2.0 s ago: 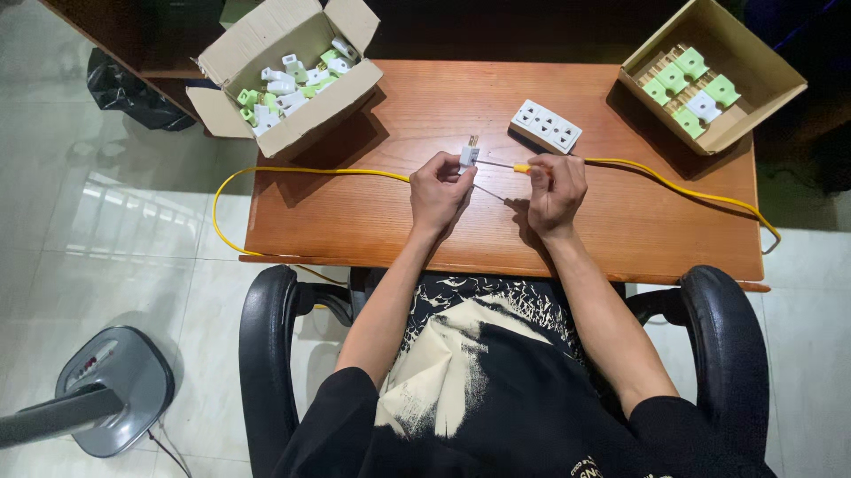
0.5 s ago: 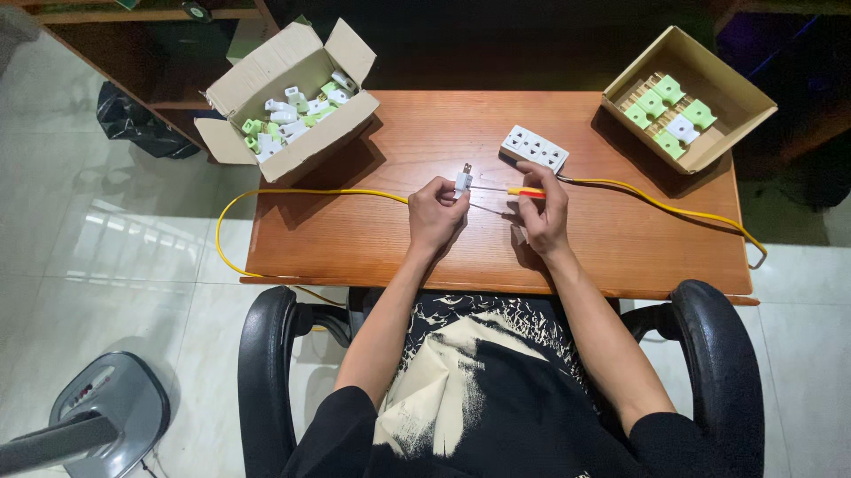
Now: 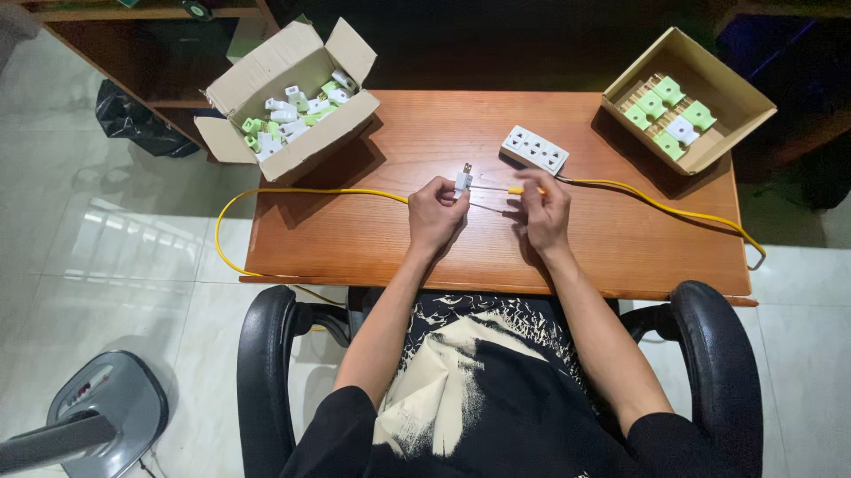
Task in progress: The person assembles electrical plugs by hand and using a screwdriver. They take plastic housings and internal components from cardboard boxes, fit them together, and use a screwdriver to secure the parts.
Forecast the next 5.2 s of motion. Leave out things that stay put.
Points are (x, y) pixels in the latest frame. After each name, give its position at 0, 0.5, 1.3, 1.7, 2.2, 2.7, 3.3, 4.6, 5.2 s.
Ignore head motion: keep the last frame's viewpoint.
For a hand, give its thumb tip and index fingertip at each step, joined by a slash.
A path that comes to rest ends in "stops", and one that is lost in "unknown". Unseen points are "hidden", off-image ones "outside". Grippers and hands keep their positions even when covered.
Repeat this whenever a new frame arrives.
yellow and orange screwdriver: (513, 190) (512, 190) (511, 192) (513, 188) (512, 193) (511, 191) (522, 180) (502, 182) (497, 160)
white plug cover half: (463, 181) (462, 179) (462, 180) (463, 180) (462, 180) (463, 180) (462, 175) (454, 159) (456, 182)
white plug base half: (460, 182) (459, 181) (459, 181) (460, 181) (460, 181) (460, 181) (461, 178) (452, 161) (455, 184)
metal plug prong: (467, 167) (465, 167) (466, 167) (467, 167) (466, 167) (467, 167) (466, 164) (459, 146) (454, 169)
metal plug prong: hidden hidden hidden hidden hidden hidden (471, 168) (465, 150) (463, 170)
left hand: (467, 197)/(460, 189) (466, 196)/(459, 187) (467, 196)/(459, 188) (469, 196)/(460, 188) (468, 196)/(460, 187) (467, 195)/(460, 186) (468, 189)/(458, 185) (451, 165)/(446, 148) (454, 189)/(447, 173)
right hand: (521, 181)/(510, 175) (523, 186)/(527, 157) (513, 196)/(520, 162) (516, 193)/(524, 160) (522, 187)/(521, 164) (512, 194)/(523, 160) (526, 177)/(521, 172) (481, 204)/(482, 201) (486, 186)/(478, 179)

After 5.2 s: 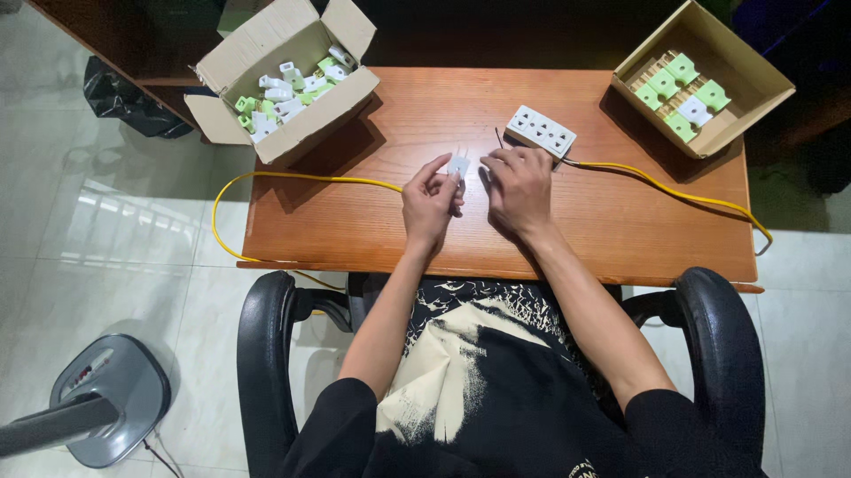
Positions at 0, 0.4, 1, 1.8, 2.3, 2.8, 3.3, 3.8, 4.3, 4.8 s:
yellow and orange screwdriver: (501, 142) (502, 152) (503, 155) (501, 148) (502, 151) (504, 155) (506, 155) (510, 169) (513, 168) (515, 181)
white plug cover half: (459, 165) (478, 187) (478, 191) (485, 177) (476, 150) stops
white plug base half: (457, 167) (478, 190) (477, 194) (474, 194) (476, 194) (476, 194) (477, 193) (484, 189) stops
metal plug prong: (457, 151) hidden hidden hidden hidden hidden hidden hidden (469, 164) (463, 168)
left hand: (457, 173)/(450, 155) (482, 189)/(482, 176) (474, 205)/(469, 187) (471, 207)/(465, 191) (471, 207)/(466, 190) (472, 207)/(465, 191) (473, 207)/(466, 189) (484, 189)/(483, 179) (460, 167)/(462, 153) (459, 168)/(453, 159)
right hand: (490, 169)/(481, 162) (488, 197)/(478, 174) (478, 204)/(480, 182) (484, 186)/(488, 165) (484, 154)/(486, 148) (490, 193)/(486, 178) (492, 187)/(487, 183) (498, 178)/(495, 173) (510, 182)/(519, 161) (533, 184)/(518, 177)

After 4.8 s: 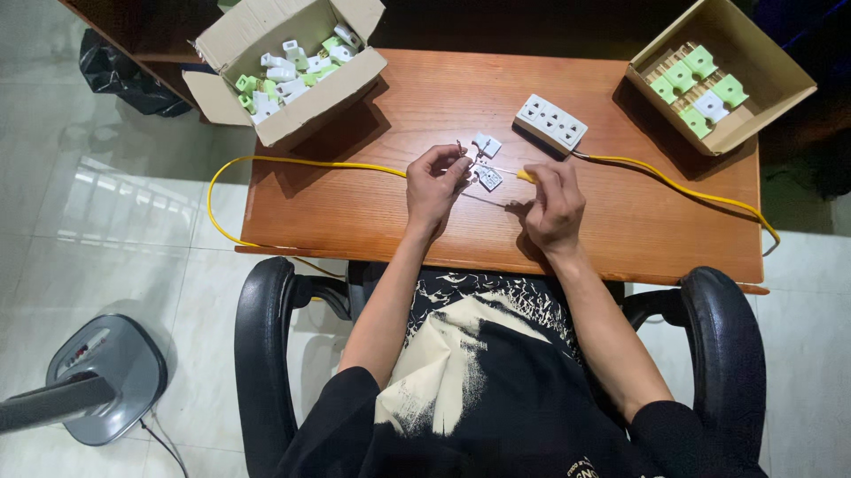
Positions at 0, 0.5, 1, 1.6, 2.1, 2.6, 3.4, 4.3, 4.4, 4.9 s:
left hand: (466, 158)/(461, 148) (470, 162)/(465, 152) (473, 162)/(475, 157) (472, 159)/(471, 154) (476, 160)/(474, 158) stops
right hand: (542, 178)/(526, 170) (525, 181)/(528, 167) (535, 172)/(534, 161) (530, 174)/(524, 173) (531, 179)/(528, 173) (545, 169)/(539, 154) (534, 179)/(535, 150) (538, 174)/(535, 153) (530, 180)/(530, 158) (536, 172)/(531, 159)

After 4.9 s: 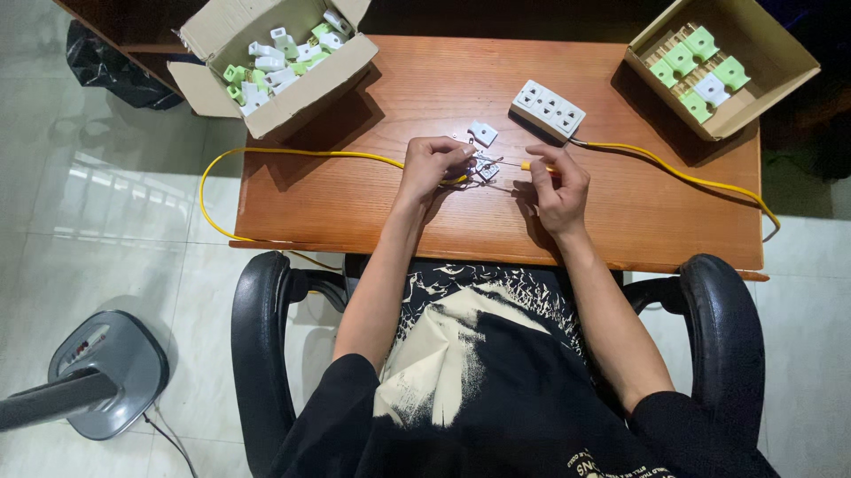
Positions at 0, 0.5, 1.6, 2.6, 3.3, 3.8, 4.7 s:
left hand: (476, 149)/(475, 145) (476, 149)/(475, 145) (475, 149)/(476, 144) (478, 180)/(484, 169) (475, 160)/(475, 144) (473, 159)/(473, 144) (474, 148)/(477, 145)
right hand: (532, 160)/(526, 147) (527, 167)/(527, 148) (483, 140)/(477, 128) (476, 133)/(471, 132) (539, 169)/(539, 157) (528, 183)/(522, 183) (514, 176)/(515, 172)

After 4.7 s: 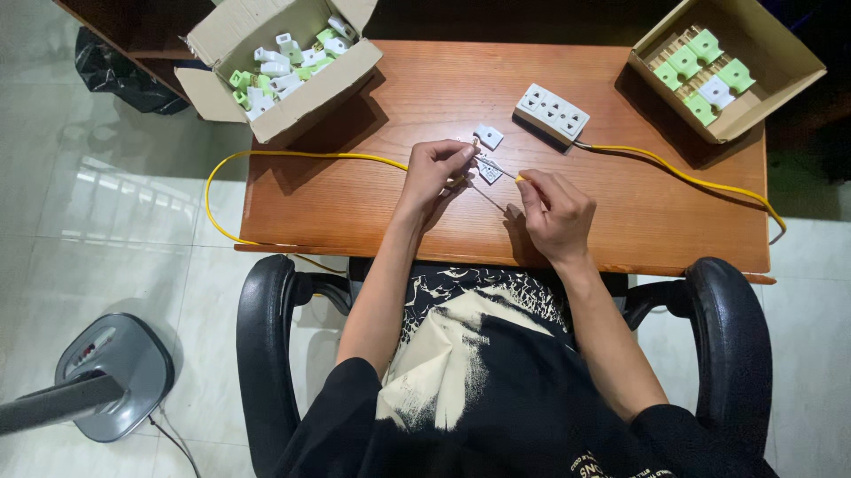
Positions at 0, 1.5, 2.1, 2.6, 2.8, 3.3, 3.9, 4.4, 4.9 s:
yellow and orange screwdriver: (520, 179) (526, 176) (524, 177) (525, 176) (525, 174) (538, 152) (533, 147) (536, 151) (543, 158)
small metal terminal screw: hidden hidden hidden hidden hidden hidden (503, 168) (507, 176) (501, 188)
left hand: (478, 152)/(481, 149) (483, 158)/(483, 153) (483, 158)/(483, 154) (483, 157)/(482, 154) (481, 155)/(482, 153) (483, 158)/(483, 154) (471, 163)/(474, 149) (474, 166)/(466, 148) (436, 183)/(429, 175)
right hand: (519, 179)/(519, 175) (533, 173)/(525, 156) (533, 173)/(526, 155) (519, 185)/(519, 162) (527, 179)/(522, 157) (537, 172)/(543, 157) (512, 165)/(505, 173) (513, 174)/(511, 173) (508, 187)/(507, 186)

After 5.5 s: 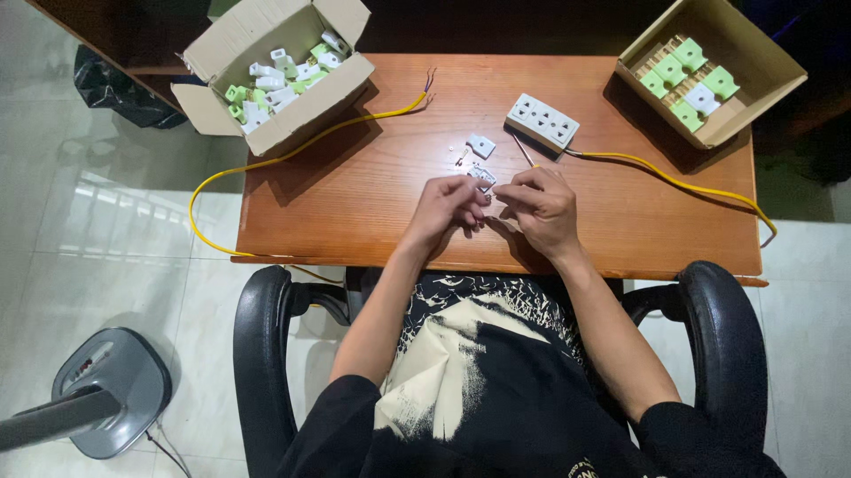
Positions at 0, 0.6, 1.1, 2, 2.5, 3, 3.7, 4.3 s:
yellow and orange screwdriver: (531, 162) (529, 160) (540, 186) (529, 189) stops
left hand: (474, 179)/(486, 179) (473, 187)/(478, 179) (469, 178)/(469, 173) stops
right hand: (498, 192)/(496, 193) (519, 192)/(532, 170) (546, 186)/(538, 181) (536, 191)/(526, 184) (536, 189)/(525, 183) (538, 187)/(525, 181) (524, 191)/(552, 190) (523, 187)/(550, 184)

